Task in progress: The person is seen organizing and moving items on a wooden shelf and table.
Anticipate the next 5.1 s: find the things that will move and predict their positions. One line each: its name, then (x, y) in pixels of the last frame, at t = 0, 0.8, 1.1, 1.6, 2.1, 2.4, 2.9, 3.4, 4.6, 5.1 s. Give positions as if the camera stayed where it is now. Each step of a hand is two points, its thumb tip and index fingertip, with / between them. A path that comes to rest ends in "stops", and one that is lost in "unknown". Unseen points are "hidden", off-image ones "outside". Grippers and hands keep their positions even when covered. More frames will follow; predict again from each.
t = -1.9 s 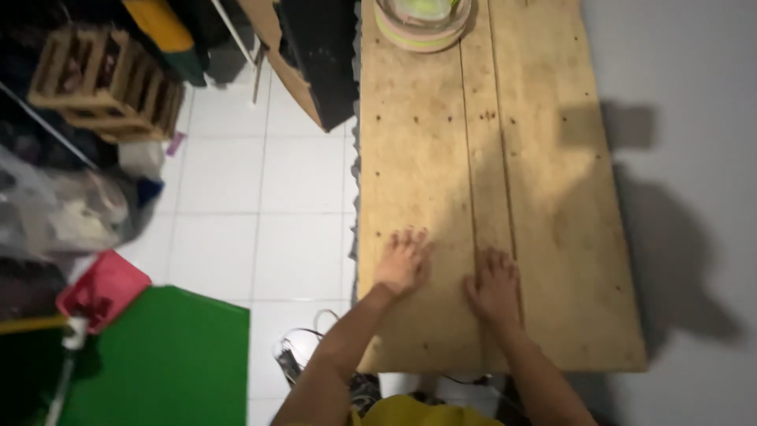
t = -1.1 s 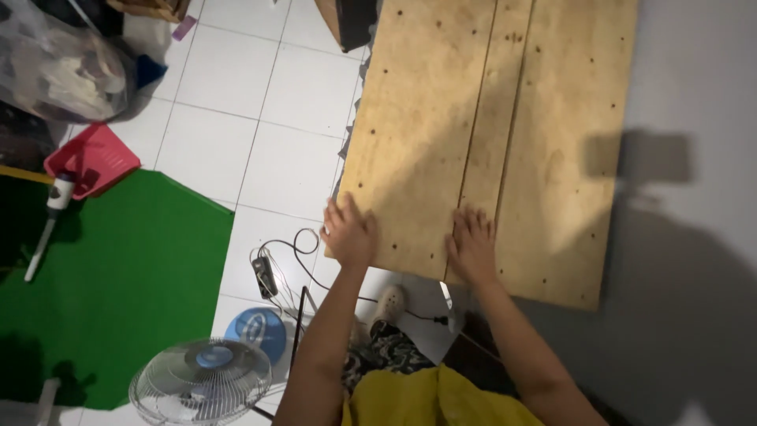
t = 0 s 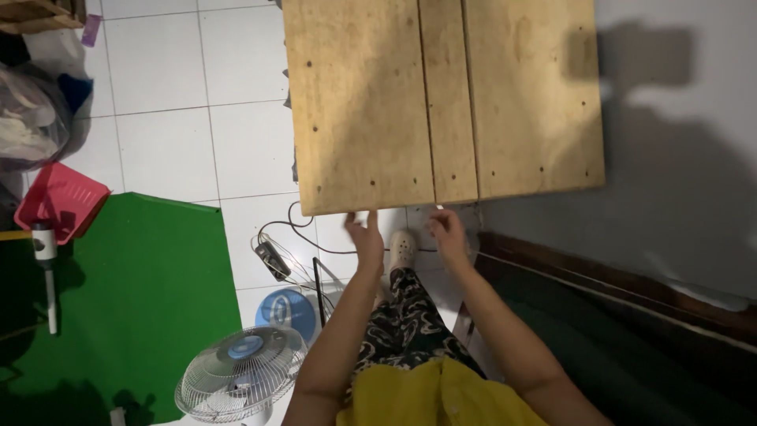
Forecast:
wooden plank table: (444, 77) (423, 74) (428, 64) (452, 89) (458, 94) (451, 93) (454, 51) (453, 53) (445, 28) outside
left hand: (373, 208)/(354, 209) (330, 160)/(303, 173) (304, 210)/(307, 197) (368, 177)/(386, 158) (365, 163)/(385, 147) (364, 159)/(384, 145) (366, 166)/(386, 146) (362, 158)/(381, 142) (356, 160)/(373, 143) (369, 169)/(388, 167)
right hand: (432, 221)/(434, 214) (533, 167)/(564, 154) (495, 195)/(492, 195) (476, 173)/(456, 158) (493, 157)/(476, 145) (494, 147)/(473, 136) (498, 158)/(477, 140) (490, 149)/(473, 137) (484, 148)/(466, 133) (460, 172)/(448, 159)

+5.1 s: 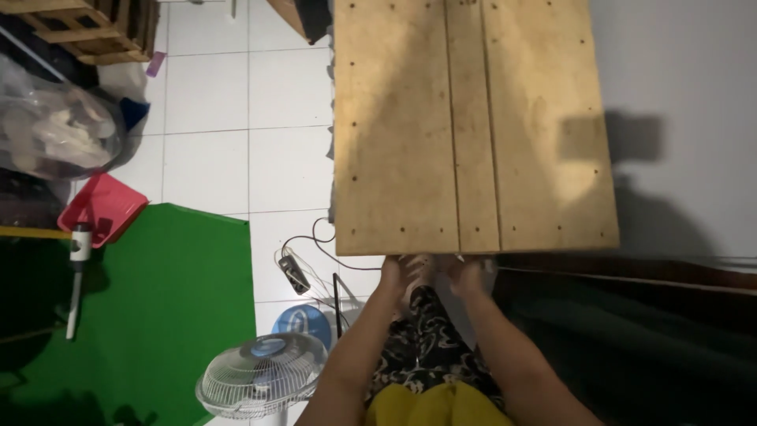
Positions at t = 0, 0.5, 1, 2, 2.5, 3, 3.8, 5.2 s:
left hand: (389, 244)/(408, 243) (335, 247)/(350, 250) (265, 216)/(280, 211) (292, 136)/(301, 142) (244, 86)/(258, 91) (220, 55)/(232, 56) (218, 42)/(229, 42) outside
right hand: (478, 253)/(467, 240) (369, 264)/(365, 258) (344, 188)/(341, 181) (322, 136)/(318, 111) (299, 87)/(299, 57) (291, 51)/(288, 19) (299, 45)/(296, 15) outside

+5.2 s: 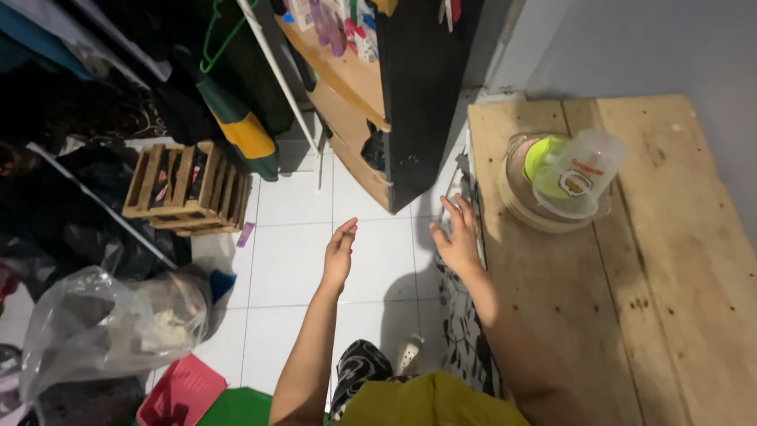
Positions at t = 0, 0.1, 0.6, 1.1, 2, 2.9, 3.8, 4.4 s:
wooden shelf unit with black posts: (373, 89) (373, 89) (373, 89) (373, 89) outside outside outside outside
left hand: (350, 233)/(355, 221) (348, 220)/(353, 208) (321, 129)/(330, 121) (319, 67)/(329, 64) (340, 24)/(349, 18) outside outside outside
right hand: (432, 227)/(444, 198) (431, 215)/(442, 187) (392, 124)/(406, 98) (377, 79)/(397, 53) (384, 28)/(414, 16) (378, 6)/(398, 2) (405, 24)/(417, 25) (411, 17)/(421, 19)

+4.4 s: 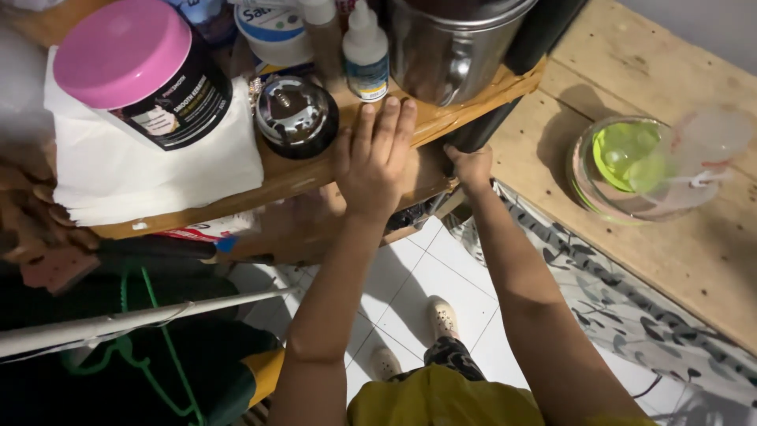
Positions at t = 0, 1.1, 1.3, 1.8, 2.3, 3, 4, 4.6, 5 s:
wooden shelf unit with black posts: (319, 166) (318, 169) (318, 171) (329, 142) (325, 150) (294, 158) (298, 147) (286, 149) (277, 146)
left hand: (402, 130)/(407, 102) (403, 122)/(405, 90) (400, 116)/(400, 81) (386, 118)/(382, 63) (246, 286)/(225, 265) (104, 255)/(36, 270) (99, 242)/(53, 240) (110, 244)/(64, 245) (114, 247)/(65, 249)
right hand: (446, 145)/(455, 136) (444, 136)/(452, 126) (444, 132)/(452, 122) (438, 113)/(448, 96) (404, 196)/(415, 175) (359, 81)/(346, 52) (349, 21)/(335, 12) outside outside

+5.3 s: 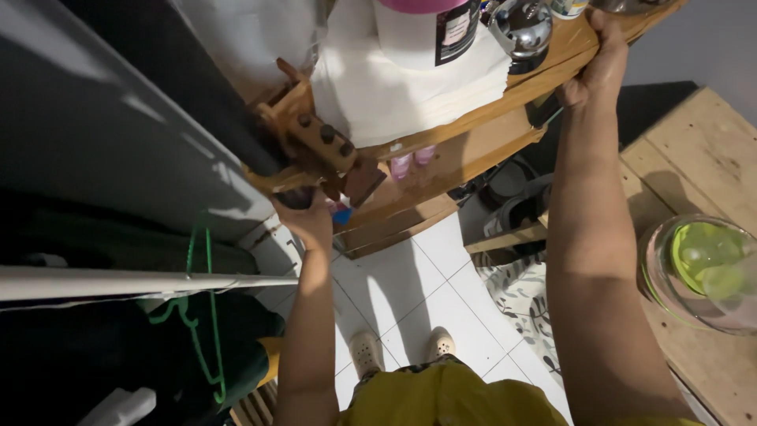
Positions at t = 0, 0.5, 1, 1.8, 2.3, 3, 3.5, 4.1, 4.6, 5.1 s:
wooden shelf unit with black posts: (426, 136) (422, 120) (416, 110) (437, 103) (401, 112) (388, 111) (377, 105) (367, 87) (359, 85) (363, 78)
left hand: (318, 186)/(282, 176) (329, 174)/(295, 169) (334, 162)/(306, 156) (359, 174)/(311, 159) (353, 187)/(311, 163) (340, 186)/(311, 169) (349, 184)/(304, 175) (360, 174)/(303, 158) (362, 169)/(309, 154) (363, 166)/(314, 148)
right hand: (600, 12)/(582, 3) (624, 14)/outside (466, 138)/(456, 138) (438, 173)/(456, 169) (424, 150)/(436, 148) (415, 146)/(438, 150) (410, 159)/(425, 158) (430, 148)/(458, 150) (431, 140)/(466, 147) (433, 139)/(469, 145)

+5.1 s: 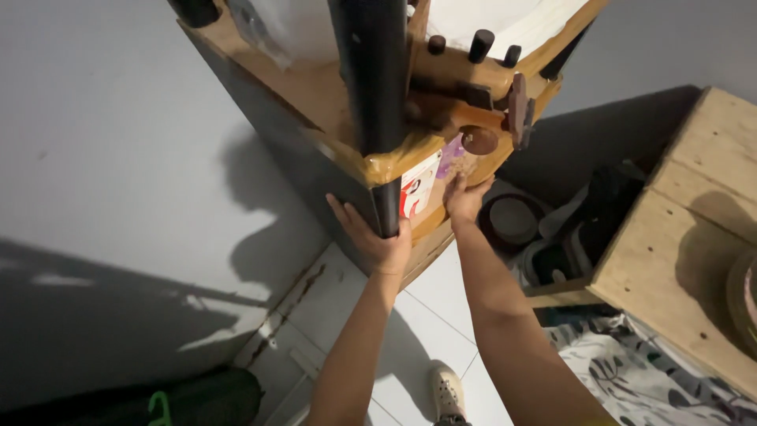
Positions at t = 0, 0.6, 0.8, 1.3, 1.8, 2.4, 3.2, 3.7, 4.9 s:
wooden shelf unit with black posts: (384, 118) (393, 112) (408, 112) (451, 97) (442, 107) (389, 133) (354, 162) (377, 159) (371, 157)
left hand: (398, 214)/(345, 201) (400, 214)/(348, 203) (402, 216)/(348, 205) (402, 212)/(352, 192) (402, 218)/(346, 194) (378, 262)/(321, 216) (340, 212)/(279, 162) (334, 221)/(256, 154) (377, 243)/(354, 215)
right hand: (458, 173)/(497, 175) (462, 173)/(498, 171) (463, 175)/(497, 167) (465, 209)/(478, 195) (477, 193)/(471, 172) (503, 152)/(489, 128) (426, 245)/(451, 185) (532, 198)/(497, 177) (549, 73)/(560, 59)

